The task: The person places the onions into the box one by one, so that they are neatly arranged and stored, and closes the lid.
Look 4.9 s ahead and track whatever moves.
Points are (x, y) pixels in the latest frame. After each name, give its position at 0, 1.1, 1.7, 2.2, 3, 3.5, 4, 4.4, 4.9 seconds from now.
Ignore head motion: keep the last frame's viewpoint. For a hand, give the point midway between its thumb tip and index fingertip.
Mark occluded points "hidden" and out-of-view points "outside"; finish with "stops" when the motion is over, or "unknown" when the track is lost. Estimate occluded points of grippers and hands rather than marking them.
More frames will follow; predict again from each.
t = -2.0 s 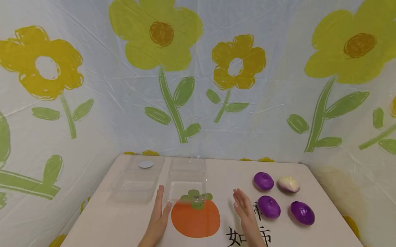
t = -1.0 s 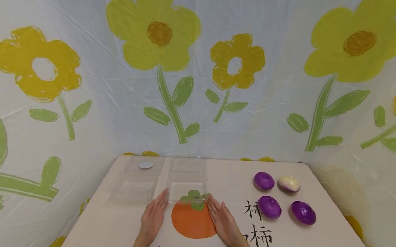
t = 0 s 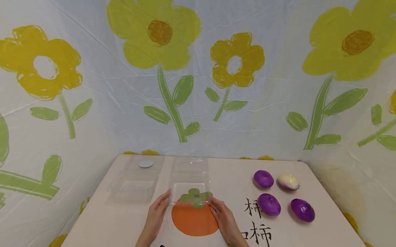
clear plastic clamshell box: (190, 185) (201, 189) (203, 194) (206, 197) stops
left hand: (170, 196) (182, 202) (184, 209) (185, 213) (184, 206) (186, 210) stops
right hand: (217, 201) (230, 204) (229, 206) (229, 210) (230, 211) (244, 207) (271, 202) (278, 199) (273, 202)

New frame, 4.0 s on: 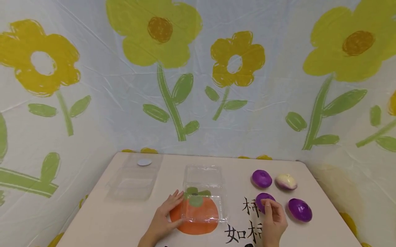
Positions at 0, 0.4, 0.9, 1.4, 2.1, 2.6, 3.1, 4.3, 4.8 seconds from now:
purple onion: (266, 204) (266, 204) (267, 204) (267, 204) (266, 200) (262, 193) (256, 186) (215, 186) (200, 196)
right hand: (269, 202) (276, 199) (271, 202) (271, 205) (270, 200) (265, 194) (258, 187) (217, 187) (200, 197)

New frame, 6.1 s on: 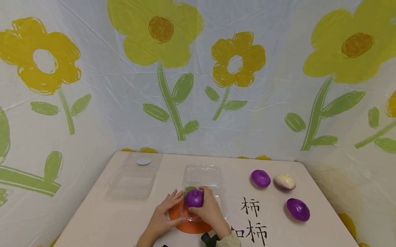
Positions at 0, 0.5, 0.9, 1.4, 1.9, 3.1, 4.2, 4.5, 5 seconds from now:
purple onion: (260, 178) (260, 178) (260, 178) (260, 178) (260, 178) (259, 175) (241, 178) (234, 184) (221, 198)
right hand: (194, 200) (201, 193) (219, 180) (250, 165) (262, 171) (262, 174) (241, 177) (233, 183) (218, 197)

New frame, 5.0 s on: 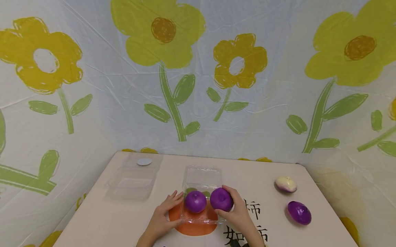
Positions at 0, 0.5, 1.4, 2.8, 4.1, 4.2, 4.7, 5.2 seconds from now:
purple onion: (222, 200) (216, 207) stops
right hand: (219, 199) (212, 207) (210, 202) (226, 189) (229, 176) (229, 176) (229, 185) (228, 202)

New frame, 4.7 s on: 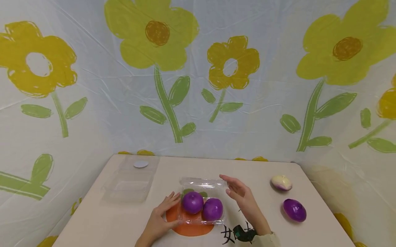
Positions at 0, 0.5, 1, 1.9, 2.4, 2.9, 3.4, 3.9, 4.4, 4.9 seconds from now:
clear plastic clamshell box: (202, 202) (202, 205) (202, 205) (202, 205) (202, 205) (202, 205) (203, 205) (202, 204) (202, 203) (202, 192)
purple onion: (192, 202) (192, 202) (192, 202) (192, 202) (192, 202) (192, 202) (192, 202) (192, 202) (192, 200) (193, 190)
purple onion: (212, 209) (212, 209) (212, 209) (212, 209) (212, 209) (212, 209) (212, 209) (212, 209) (212, 207) (211, 196)
left hand: (182, 212) (179, 209) (171, 211) (182, 224) (182, 223) (182, 225) (183, 224) (181, 223) (182, 222) (183, 208)
right hand: (225, 185) (225, 201) (227, 203) (225, 219) (223, 223) (223, 224) (223, 224) (222, 223) (222, 221) (220, 209)

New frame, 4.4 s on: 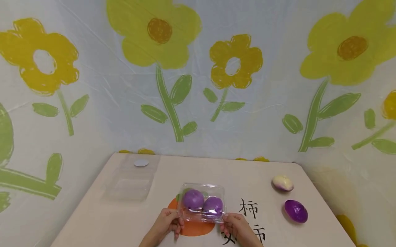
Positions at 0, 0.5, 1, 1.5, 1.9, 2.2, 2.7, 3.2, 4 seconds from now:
clear plastic clamshell box: (203, 203) (203, 192) (202, 176) (202, 168) stops
purple onion: (193, 200) (193, 189) (194, 175) (195, 166) stops
purple onion: (213, 207) (212, 196) (211, 180) (210, 170) stops
left hand: (182, 222) (183, 207) (184, 188) (186, 177) (181, 179) (173, 185) (122, 181) (86, 184) (100, 191)
right hand: (223, 221) (220, 209) (219, 192) (219, 180) (220, 181) (219, 178) (178, 175) (155, 185) (154, 193)

